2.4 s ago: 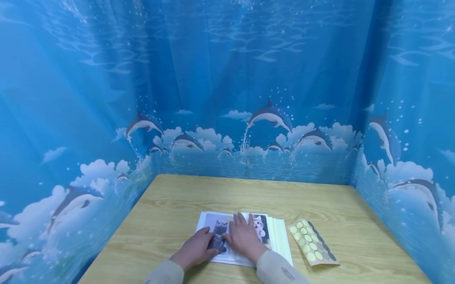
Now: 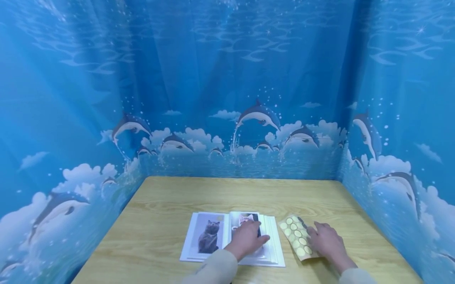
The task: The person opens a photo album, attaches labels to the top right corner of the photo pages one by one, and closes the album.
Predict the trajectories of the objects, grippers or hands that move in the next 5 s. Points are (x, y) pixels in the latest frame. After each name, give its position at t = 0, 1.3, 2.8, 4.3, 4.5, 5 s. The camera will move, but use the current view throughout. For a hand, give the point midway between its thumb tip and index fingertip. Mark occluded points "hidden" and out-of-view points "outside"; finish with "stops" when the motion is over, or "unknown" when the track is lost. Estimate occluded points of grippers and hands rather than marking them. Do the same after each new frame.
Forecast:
sheet of round gold stickers: (299, 237) (299, 237) (290, 215) (283, 215) stops
left hand: (264, 231) (299, 246) (282, 219) (278, 223) stops
right hand: (312, 224) (317, 234) (299, 219) (282, 223) stops

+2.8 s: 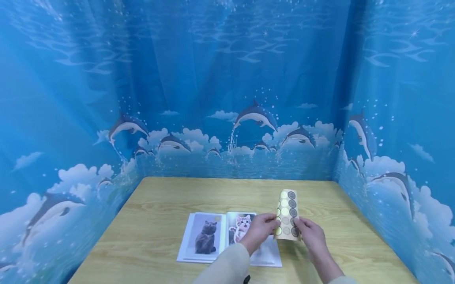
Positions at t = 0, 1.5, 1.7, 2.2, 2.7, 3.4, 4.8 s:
sheet of round gold stickers: (287, 215) (280, 215) (280, 215) (278, 217) (276, 216) stops
right hand: (296, 219) (279, 223) (278, 224) (276, 225) stops

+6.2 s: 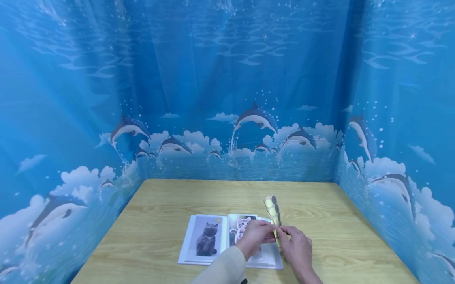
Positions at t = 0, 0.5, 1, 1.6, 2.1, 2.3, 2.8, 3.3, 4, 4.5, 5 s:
sheet of round gold stickers: (275, 220) (273, 220) (274, 220) (277, 220) (277, 220) (274, 221) (272, 222) (274, 223) (279, 225) (287, 228) (294, 237)
left hand: (276, 229) (276, 229) (274, 229) (273, 226) (271, 226) (271, 226) (272, 227) (273, 227) (275, 227) (280, 232) (285, 235)
right hand: (278, 229) (277, 230) (280, 228) (287, 223) (276, 231) (274, 231) (274, 232) (277, 230) (286, 228) (306, 218) (299, 214)

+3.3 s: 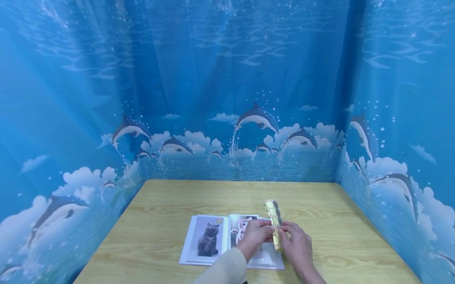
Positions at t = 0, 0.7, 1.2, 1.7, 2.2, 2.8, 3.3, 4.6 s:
sheet of round gold stickers: (275, 223) (280, 225) (288, 228) (294, 237) stops
round gold sticker: hidden hidden (304, 219) (298, 217) (284, 217) (273, 217) (260, 219) hidden
left hand: (274, 228) (276, 228) (281, 232) (286, 235) (273, 227) (253, 229) (245, 241) (247, 246)
right hand: (278, 230) (287, 228) (307, 218) (300, 214) (287, 216) (275, 218) (264, 218) (254, 220)

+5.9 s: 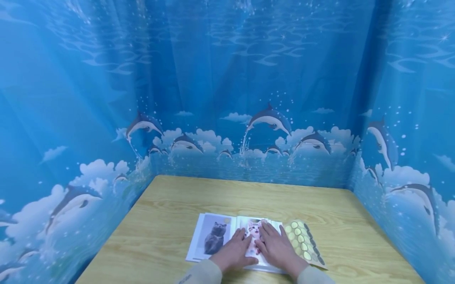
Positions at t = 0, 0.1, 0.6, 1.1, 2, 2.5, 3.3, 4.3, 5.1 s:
left hand: (254, 249) (254, 249) (254, 249) (254, 250) (254, 250) (255, 250) (254, 250) (239, 237) (206, 243)

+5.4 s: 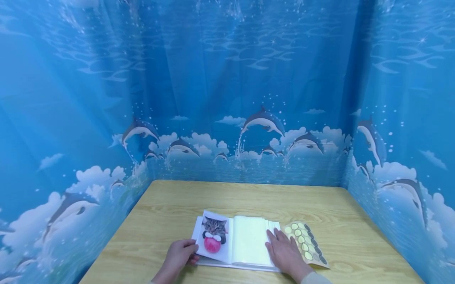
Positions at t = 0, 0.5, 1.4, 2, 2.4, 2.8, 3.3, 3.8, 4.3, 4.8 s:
sheet of round gold stickers: (305, 242) (305, 242) (305, 242) (305, 242) (305, 242) (305, 242) (304, 240) (303, 240) (300, 235) (297, 230)
left hand: (196, 246) (191, 246) (219, 236) (239, 231) (260, 231) (285, 240) (302, 247) (306, 252) (303, 246) (299, 237)

